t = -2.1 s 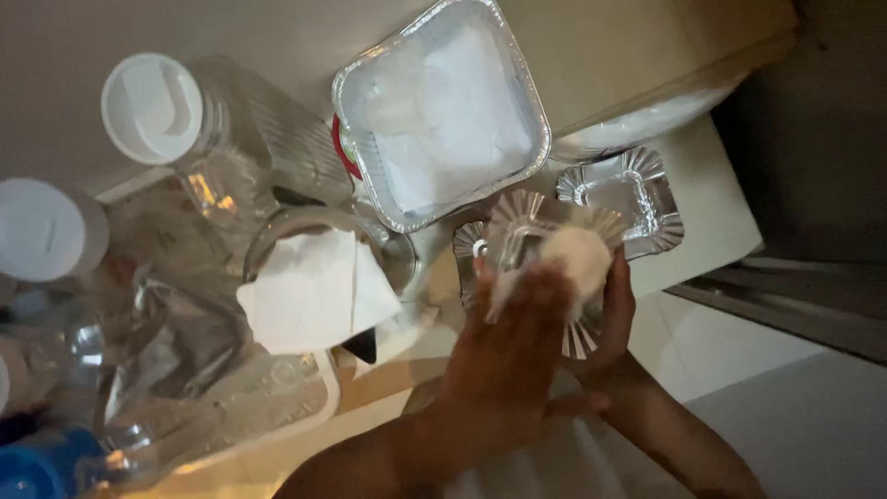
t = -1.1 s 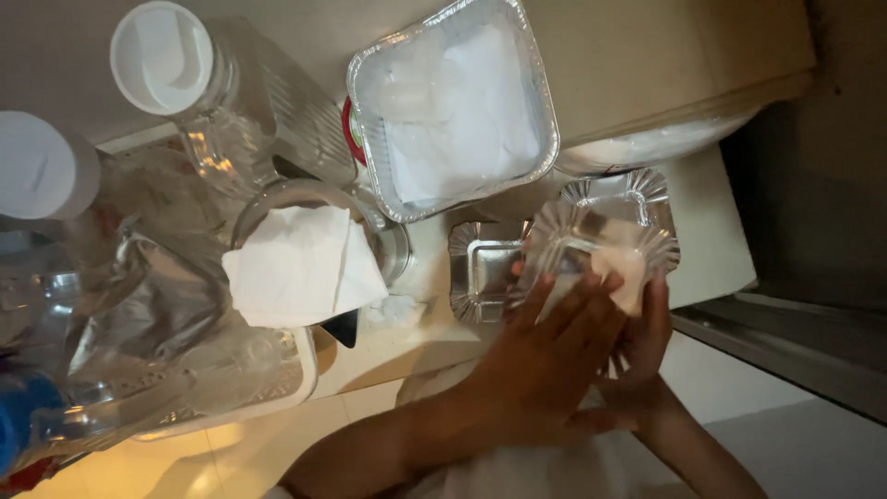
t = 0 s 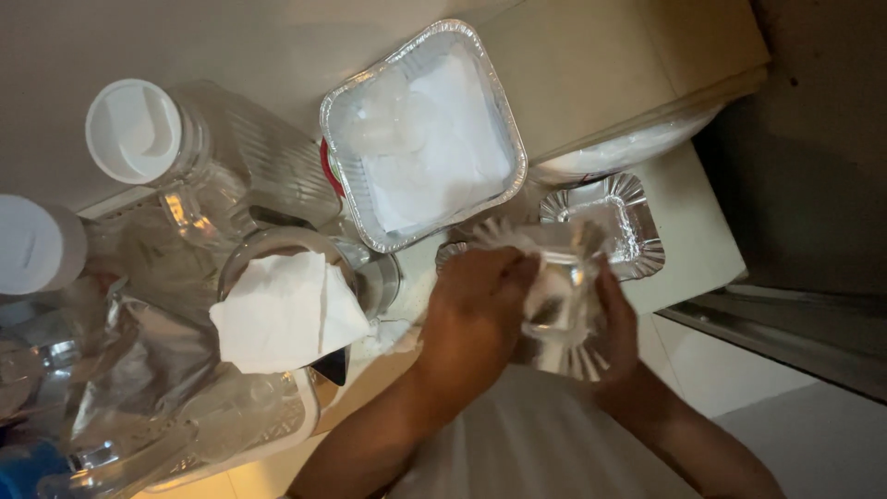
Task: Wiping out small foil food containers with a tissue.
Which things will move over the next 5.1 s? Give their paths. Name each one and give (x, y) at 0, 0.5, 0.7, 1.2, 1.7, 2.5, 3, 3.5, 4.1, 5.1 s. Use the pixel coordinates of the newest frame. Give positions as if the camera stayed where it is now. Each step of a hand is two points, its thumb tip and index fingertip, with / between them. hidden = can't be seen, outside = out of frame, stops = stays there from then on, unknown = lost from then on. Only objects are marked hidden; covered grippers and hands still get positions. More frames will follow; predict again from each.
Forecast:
square silver foil plate with brown underside: (547, 291) (555, 280) (547, 290) (548, 283) (588, 261) (543, 285) (540, 267) (570, 269) (593, 267) (557, 281)
small white tissue: (528, 266) (531, 260) (526, 234) (518, 239) (549, 284) (598, 357) (560, 344) (527, 333) (541, 329) (519, 249)
left hand: (530, 288)/(529, 271) (534, 304)/(547, 269) (542, 284)/(544, 256) (532, 290)/(540, 244) (563, 365)/(595, 323) (604, 386)/(603, 328) (556, 354)/(581, 318) (529, 325)/(532, 306) (538, 319)/(534, 320) (512, 272)/(521, 249)
right hand: (546, 356)/(567, 256) (619, 243)/(554, 239) (599, 251)/(533, 254) (608, 252)/(549, 251) (670, 226)/(598, 189) (686, 257)/(592, 203) (637, 267)/(571, 217) (597, 279)/(592, 232) (622, 296)/(598, 271) (569, 314)/(568, 275)

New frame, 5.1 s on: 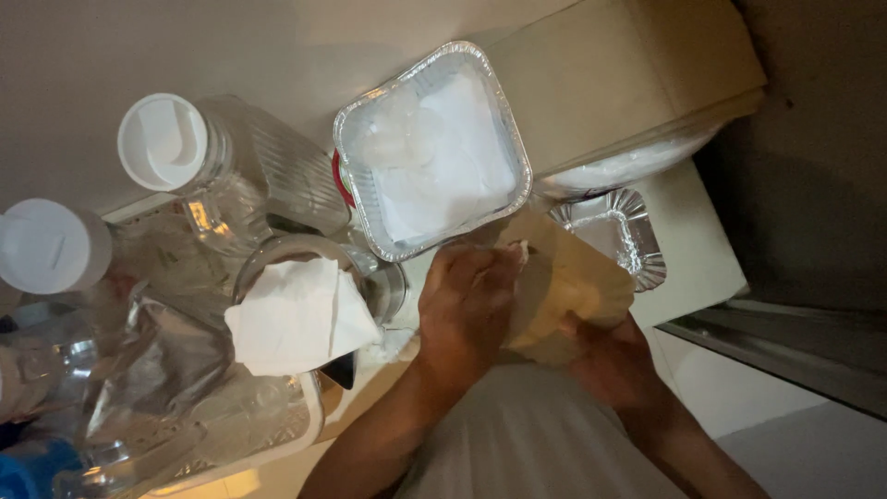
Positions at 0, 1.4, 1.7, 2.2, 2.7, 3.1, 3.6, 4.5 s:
square silver foil plate with brown underside: (557, 288) (580, 280) (597, 277) (600, 245) stops
small white tissue: (520, 252) (519, 263) (529, 280) (514, 282) (504, 297) (462, 323) (406, 359) (396, 343)
left hand: (513, 275)/(522, 252) (511, 271)/(513, 251) (520, 288)/(527, 265) (516, 289)/(518, 271) (496, 310)/(504, 289) (455, 341)/(446, 335) (405, 396)/(394, 399) (291, 358)/(260, 321)
right hand: (569, 319)/(568, 282) (597, 313)/(594, 273) (637, 315)/(636, 280) (621, 303)/(589, 271) (568, 302)/(573, 258) (547, 314)/(547, 294) (506, 346)/(500, 327) (508, 353)/(506, 332)

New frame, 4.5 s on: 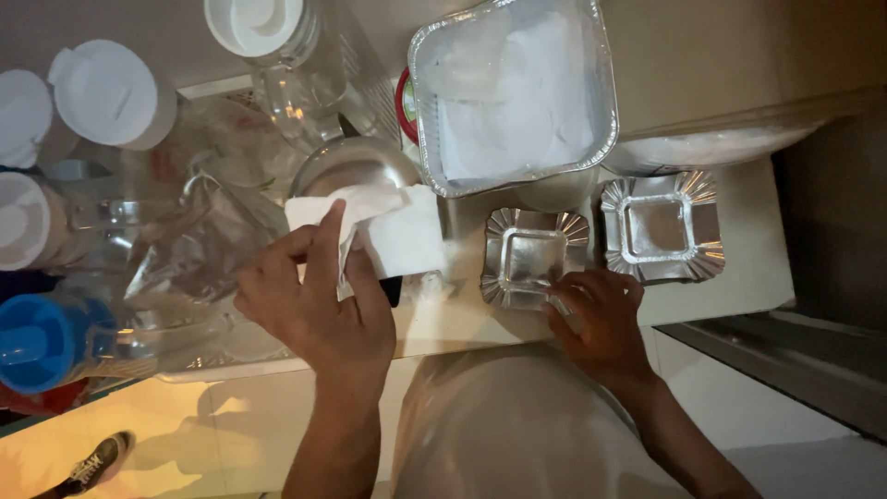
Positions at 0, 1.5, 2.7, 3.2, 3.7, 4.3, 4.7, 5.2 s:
square silver foil plate with brown underside: (535, 258) (535, 258) (540, 277) (572, 290) (612, 306) (653, 300) (690, 298) (687, 294)
folded white tissue: (346, 222) (608, 280) (545, 265) (577, 257) (641, 230) (711, 233) (687, 254) (672, 233)
left hand: (358, 253)/(341, 205) (564, 312)/(539, 242) (530, 256)/(548, 235) (536, 268)/(563, 222) (621, 268)/(661, 225) (684, 275)/(716, 230) (682, 370)/(690, 255) (687, 344)/(682, 230)
right hand: (548, 312)/(552, 291) (644, 311)/(656, 279) (587, 300)/(593, 307) (625, 314)/(618, 311) (671, 319)/(649, 317) (783, 278)/(689, 249) (776, 288)/(682, 258) (804, 287)/(688, 255)

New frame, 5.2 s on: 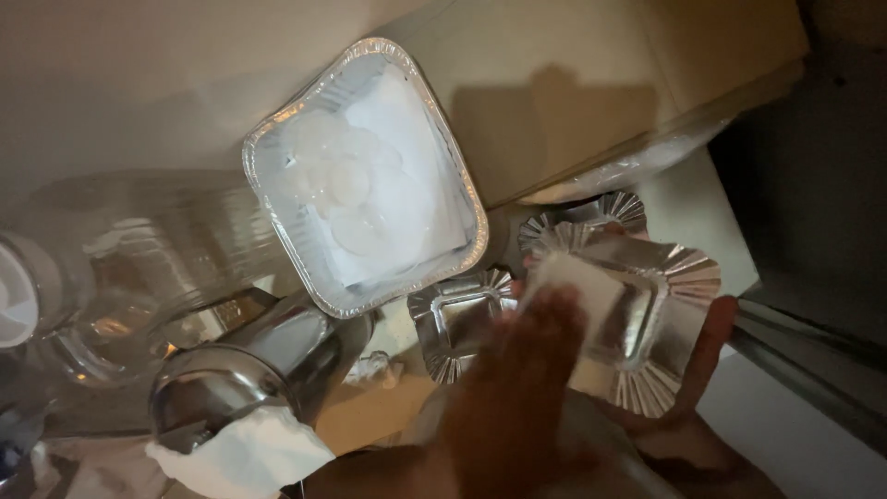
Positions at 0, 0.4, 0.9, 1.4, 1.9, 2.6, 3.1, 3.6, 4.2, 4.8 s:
square silver foil plate with brown underside: (621, 319) (571, 326) (608, 319) (588, 309) (599, 326) (629, 286) (592, 323) (629, 311) (580, 337) (603, 339)
folded white tissue: (572, 294) (610, 313) (543, 282) (613, 322) (516, 257) (632, 331) (551, 246) (590, 321) (586, 289) (554, 297)
left hand: (599, 441)/(569, 314) (618, 458)/(625, 343) (587, 452)/(546, 300) (591, 452)/(616, 362) (601, 444)/(528, 271) (591, 454)/(641, 380) (628, 458)/(568, 268) outside/(603, 357) outside/(600, 320) (595, 459)/(566, 327)
right hand: (731, 310)/(606, 292) (691, 309)/(569, 282) (691, 295)/(577, 293) (690, 304)/(566, 278) (728, 322)/(606, 267) (683, 303)/(597, 266) (700, 310)/(608, 262) (770, 309)/(640, 220) (675, 319)/(583, 286) (555, 393)/(712, 340)

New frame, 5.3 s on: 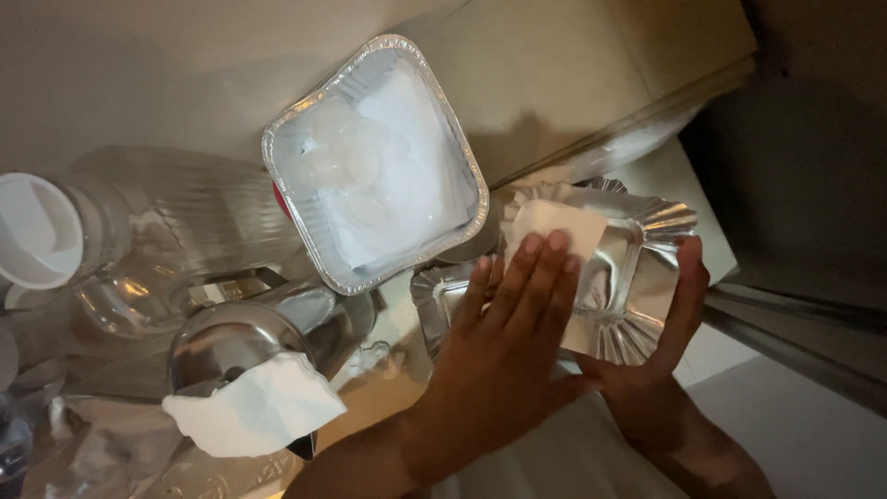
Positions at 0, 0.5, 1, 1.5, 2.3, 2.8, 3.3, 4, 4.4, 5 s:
square silver foil plate with brown underside: (596, 272) (593, 266) (572, 251) (595, 282) (578, 337) (568, 318) (546, 338) (537, 326) (535, 309) (541, 318)
folded white tissue: (554, 238) (547, 230) (529, 215) (536, 232) (538, 317) (483, 334) (496, 351) (568, 369) (569, 361) (561, 358)
left hand: (597, 386)/(567, 259) (554, 329)/(561, 251) (533, 309)/(553, 236) (612, 398)/(556, 249) (528, 385)/(555, 343) (562, 461)/(495, 356) (574, 497)/(508, 379) outside/(598, 411) outside/(584, 403) outside/(571, 397)
right hand: (557, 345)/(684, 259) (599, 321)/(643, 275) (613, 306)/(608, 268) (670, 284)/(600, 247) (596, 329)/(522, 291) (575, 343)/(519, 309) (589, 392)/(495, 315) (612, 318)/(533, 270) (628, 290)/(533, 325) (649, 296)/(506, 337)

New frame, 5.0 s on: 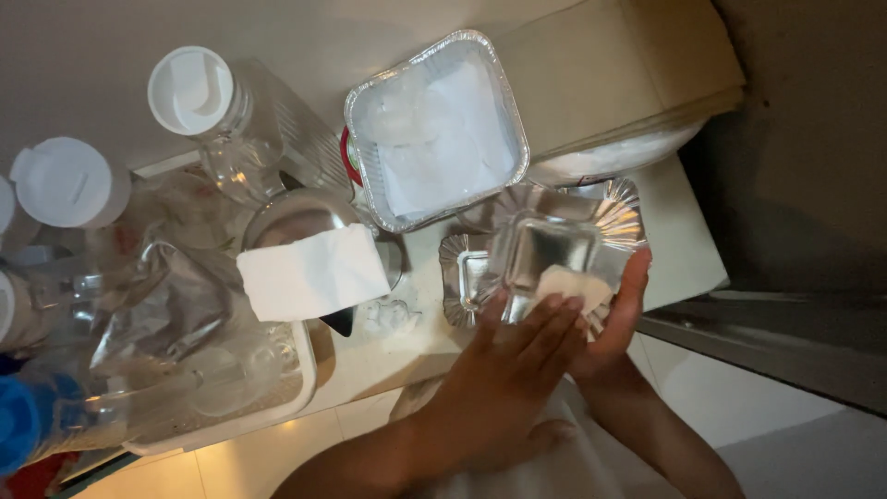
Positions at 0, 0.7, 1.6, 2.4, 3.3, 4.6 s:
square silver foil plate with brown underside: (557, 259) (513, 292) (549, 280) (542, 229) (549, 162) (579, 165)
folded white tissue: (571, 294) (519, 251) (523, 282) (458, 256) (607, 108) (601, 129)
left hand: (570, 434)/(577, 324) (594, 433)/(551, 270) (496, 339)/(515, 302) (492, 259)/(481, 264) (573, 166)/(583, 103) (625, 233)/(597, 133)
right hand: (650, 255)/(527, 264) (586, 292)/(525, 254) (599, 283)/(545, 218) (582, 260)/(574, 225) (621, 183)/(578, 171) (666, 174)/(592, 171)

